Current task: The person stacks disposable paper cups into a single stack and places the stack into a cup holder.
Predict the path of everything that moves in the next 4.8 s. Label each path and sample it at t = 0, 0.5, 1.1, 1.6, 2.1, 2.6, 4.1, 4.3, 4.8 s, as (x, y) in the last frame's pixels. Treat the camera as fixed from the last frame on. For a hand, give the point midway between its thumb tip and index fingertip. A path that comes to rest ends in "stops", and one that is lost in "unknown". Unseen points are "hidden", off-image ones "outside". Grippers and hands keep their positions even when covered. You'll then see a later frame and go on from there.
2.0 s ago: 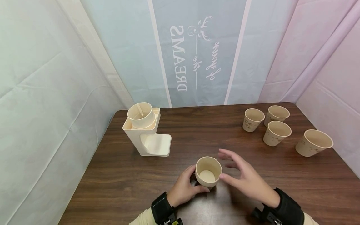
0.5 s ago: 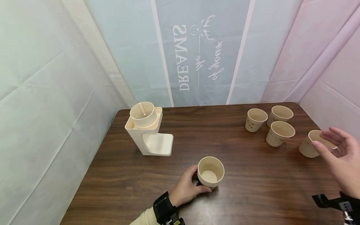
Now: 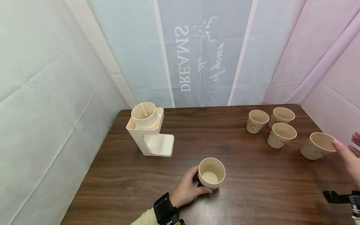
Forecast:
beige paper cup: (318, 146) (318, 146) (320, 146) (320, 145) (320, 145) (324, 142) (301, 137) (294, 138) (278, 141)
right hand: (357, 136) outside (337, 144) (330, 142) (331, 141) (337, 140) (312, 135) (305, 135) (286, 138)

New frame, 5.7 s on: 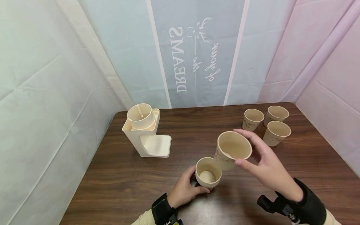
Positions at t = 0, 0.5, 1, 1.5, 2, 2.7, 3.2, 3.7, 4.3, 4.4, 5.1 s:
beige paper cup: (232, 150) (216, 158) (210, 163) (208, 166) (208, 167) stops
right hand: (238, 146) (219, 156) (213, 161) (211, 163) (211, 166) (212, 169) stops

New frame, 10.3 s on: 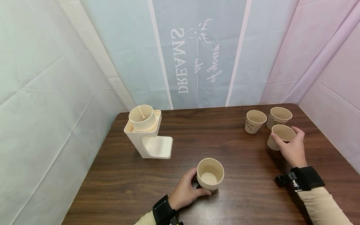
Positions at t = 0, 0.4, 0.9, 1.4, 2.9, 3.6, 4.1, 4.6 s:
beige paper cup: (281, 136) (280, 135) (279, 133) (274, 130) (242, 142) (221, 158) (215, 163) (213, 165)
right hand: (290, 131) (289, 130) (287, 127) (282, 126) (247, 138) (223, 157) (215, 161) (213, 163)

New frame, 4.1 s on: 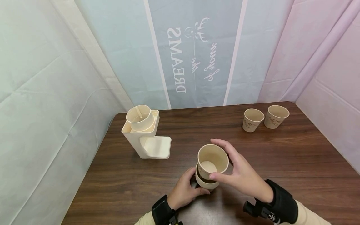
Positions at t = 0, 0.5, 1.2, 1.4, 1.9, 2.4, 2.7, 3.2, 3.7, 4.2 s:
beige paper cup: (213, 162) (211, 164) (209, 168) stops
right hand: (213, 160) (211, 162) (209, 168) stops

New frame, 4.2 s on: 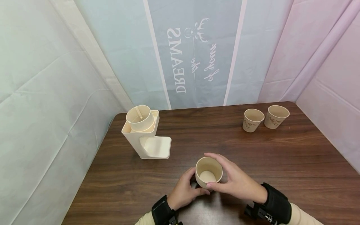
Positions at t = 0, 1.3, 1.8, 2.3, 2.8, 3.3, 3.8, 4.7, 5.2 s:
right hand: (208, 170) (228, 144) (243, 129) (256, 116) (260, 112) (258, 112) (260, 113) stops

